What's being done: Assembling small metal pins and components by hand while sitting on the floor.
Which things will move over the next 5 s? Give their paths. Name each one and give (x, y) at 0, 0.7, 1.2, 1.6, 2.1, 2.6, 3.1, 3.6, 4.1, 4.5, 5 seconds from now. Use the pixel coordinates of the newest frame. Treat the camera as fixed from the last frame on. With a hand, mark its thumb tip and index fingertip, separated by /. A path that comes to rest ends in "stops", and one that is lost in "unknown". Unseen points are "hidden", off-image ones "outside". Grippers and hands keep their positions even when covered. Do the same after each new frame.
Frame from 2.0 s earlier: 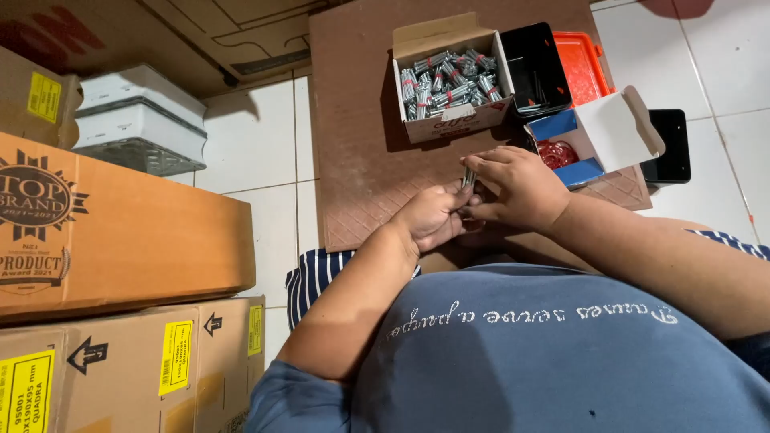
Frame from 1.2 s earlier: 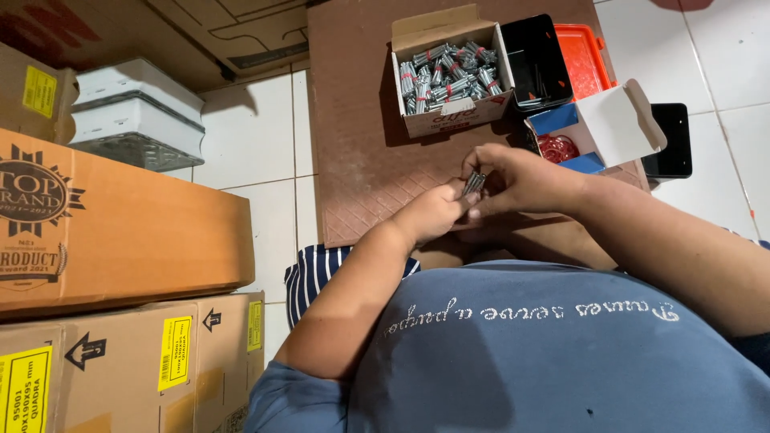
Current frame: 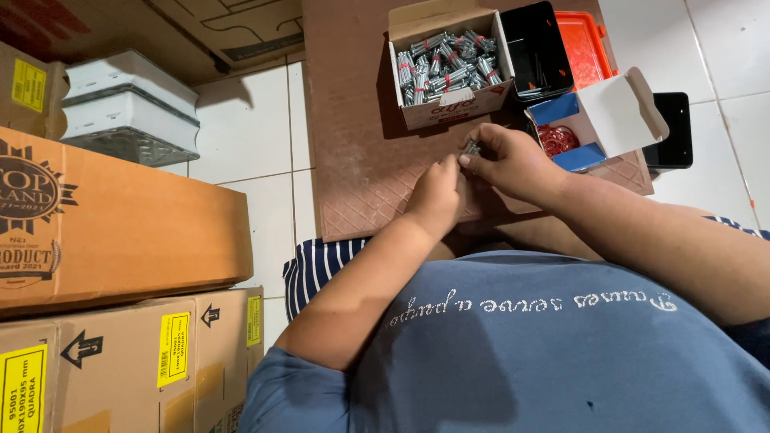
bundle of silver nails: (469, 152) (462, 164) (457, 156) (460, 159) (434, 143) (461, 155) (471, 164) (433, 137) (422, 135) (472, 161) (472, 164)
red rubber band: hidden hidden hidden hidden (457, 151) (476, 161) (467, 169) (450, 158) (459, 145) (490, 144) (466, 166)
left hand: (462, 172)/(459, 176) (471, 170)/(468, 192) (464, 158)/(470, 177) (471, 160)/(479, 173) (437, 148)/(448, 163) (466, 162)/(463, 154) (458, 180)/(452, 183) (435, 142)/(444, 152) (423, 143)/(435, 150) (455, 176)/(461, 165) (472, 170)/(460, 189)
right hand: (465, 160)/(464, 149) (466, 153)/(462, 153) (458, 207)/(454, 131) (465, 188)/(461, 138) (471, 181)/(480, 169) (494, 159)/(467, 129) (473, 184)/(467, 153) (474, 182)/(471, 180) (511, 139)/(500, 152) (493, 173)/(470, 129) (482, 181)/(474, 150)

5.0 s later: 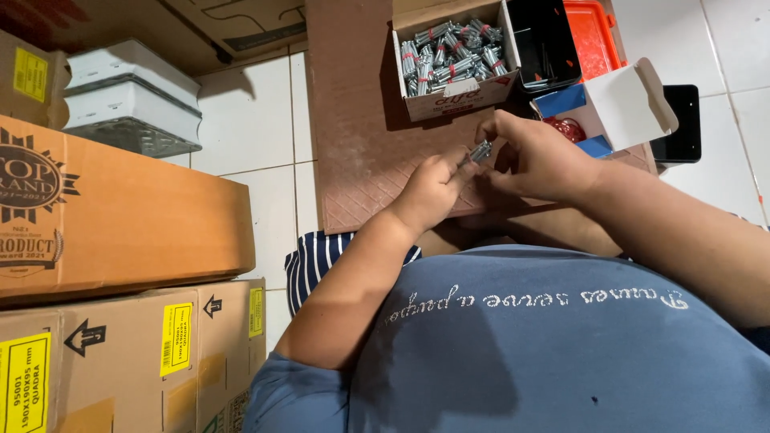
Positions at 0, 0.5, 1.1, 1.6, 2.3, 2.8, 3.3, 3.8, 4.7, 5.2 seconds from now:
bundle of silver nails: (476, 155) (441, 127) (435, 129) (485, 158) (487, 158) (467, 133) (444, 124) (475, 154) (460, 126) (454, 118)
red rubber band: (470, 158) (456, 141) (462, 141) (479, 160) (485, 159) (463, 142) (460, 144) (495, 132) (455, 133) (458, 133)
left hand: (476, 161)/(464, 181) (440, 133)/(451, 145) (434, 142)/(442, 138) (477, 167)/(472, 160) (488, 171)/(477, 176) (458, 147)/(472, 153) (437, 135)/(452, 143) (462, 161)/(465, 157) (450, 139)/(461, 147) (444, 131)/(460, 136)
right hand: (486, 173)/(479, 141) (484, 188)/(481, 190) (530, 126)/(516, 139) (495, 179)/(481, 141) (481, 167)/(485, 149) (497, 140)/(496, 137) (509, 168)/(513, 178) (507, 154)/(479, 116) (489, 133)/(502, 120) (478, 174)/(505, 188)

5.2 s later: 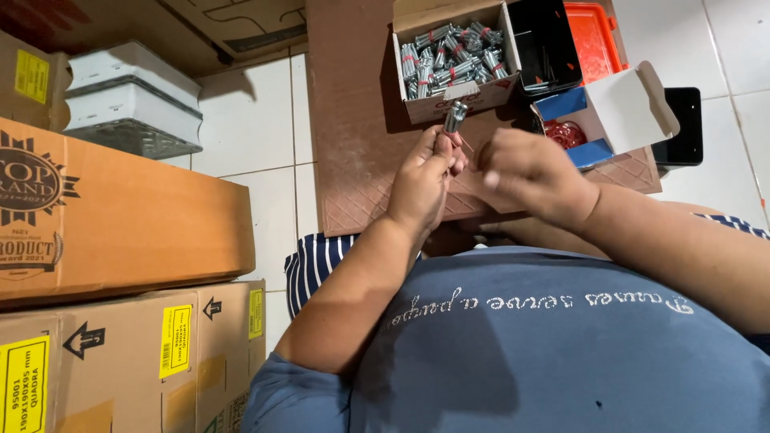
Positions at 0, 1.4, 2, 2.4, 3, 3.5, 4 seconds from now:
bundle of silver nails: (454, 121) (482, 154) (470, 131) (457, 130) (459, 140) (459, 156) (458, 127)
red rubber band: (458, 137) (475, 154) (463, 141) (455, 143) (457, 141) (456, 138) (455, 135)
left hand: (444, 135)/(460, 139) (476, 166)/(471, 168) (457, 145)/(471, 150) (446, 141)/(458, 148) (456, 148)/(458, 140) (444, 162)/(450, 156) (463, 145)/(467, 145)
right hand: (478, 179)/(505, 192) (482, 165)/(473, 152) (504, 149)/(495, 138) (477, 192)/(485, 196) (521, 152)/(481, 120) (486, 180)/(463, 140) (463, 188)/(471, 100)

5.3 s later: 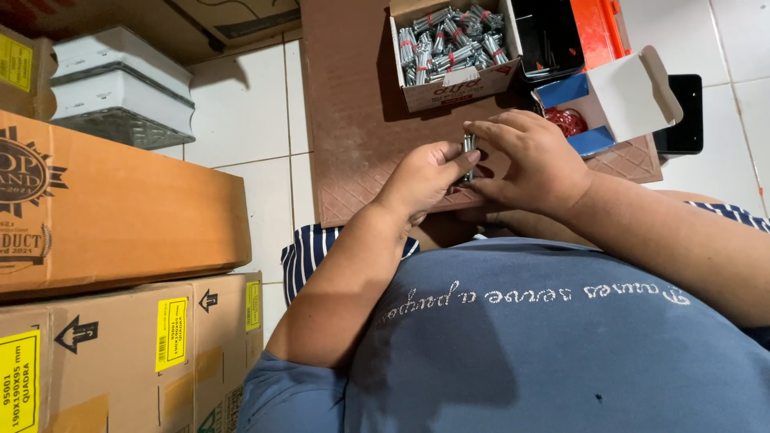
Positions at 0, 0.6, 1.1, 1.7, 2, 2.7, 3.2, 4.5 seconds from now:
bundle of silver nails: (468, 156) (475, 158) (470, 156) (467, 154) (462, 148) (478, 142) (480, 148) (476, 159)
red rubber band: hidden hidden hidden hidden (462, 148) (478, 142) (480, 148) (472, 159)
left hand: (484, 150)/(481, 156) (496, 150)/(481, 161) (493, 141)/(469, 162) (484, 156)/(483, 154) (484, 155)/(479, 136) (480, 160)/(473, 139) (483, 168)/(479, 145) (465, 156)/(461, 151)
right hand: (470, 176)/(470, 127) (465, 177)/(470, 130) (461, 176)/(465, 128) (465, 174)/(463, 123) (477, 152)/(473, 127) (487, 138)/(485, 125) (490, 145)/(484, 127) (481, 168)/(484, 151)

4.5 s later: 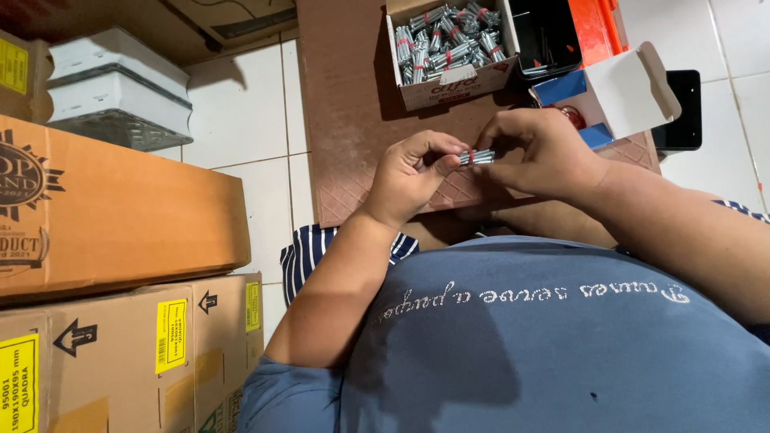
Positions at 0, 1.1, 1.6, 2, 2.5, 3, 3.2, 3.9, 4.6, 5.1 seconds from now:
bundle of silver nails: (474, 158) (445, 20) (444, 33) stops
left hand: (463, 155)/(459, 150) (426, 179)/(404, 136) (427, 179)/(404, 134) (425, 178)/(403, 135) (427, 177)/(403, 138) (421, 173)/(403, 143) (422, 175)/(404, 140) (428, 179)/(406, 135) (449, 179)/(432, 169) (451, 172)/(434, 170)
right hand: (479, 167)/(482, 149) (453, 21)/(461, 28) (554, 24)/(539, 23) (527, 44)/(535, 47) (540, 55)/(538, 50) (534, 62)/(531, 51) (537, 60)/(533, 52) (547, 31)/(539, 26) (452, 144)/(460, 138) (457, 154)/(460, 144)

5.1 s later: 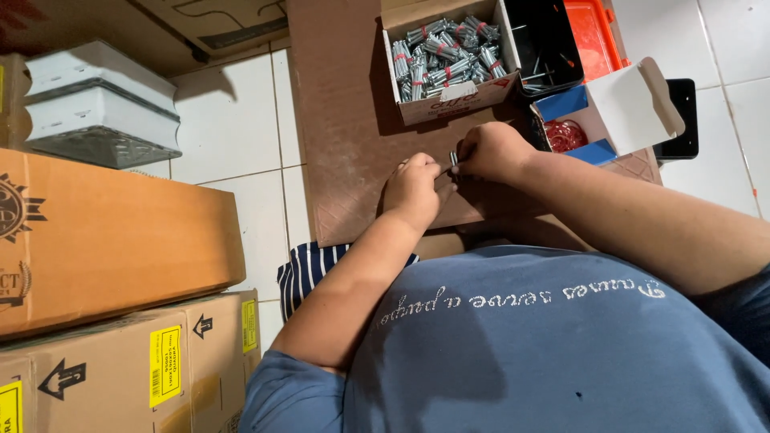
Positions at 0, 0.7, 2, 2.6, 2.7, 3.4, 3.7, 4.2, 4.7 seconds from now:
left hand: (451, 188)/(434, 186) (434, 188)/(417, 145) (435, 187)/(420, 144) (429, 189)/(423, 150) (431, 189)/(424, 150) (434, 190)/(429, 156) (451, 189)/(439, 172) (435, 197)/(427, 163) (439, 190)/(420, 139)
right hand: (457, 169)/(459, 159) (549, 72)/(523, 60) (551, 61)/(531, 62) (470, 183)/(474, 174) (465, 179)/(469, 172) (479, 175)/(470, 139) (468, 176)/(455, 148) (476, 161)/(469, 143) (552, 64)/(546, 48)

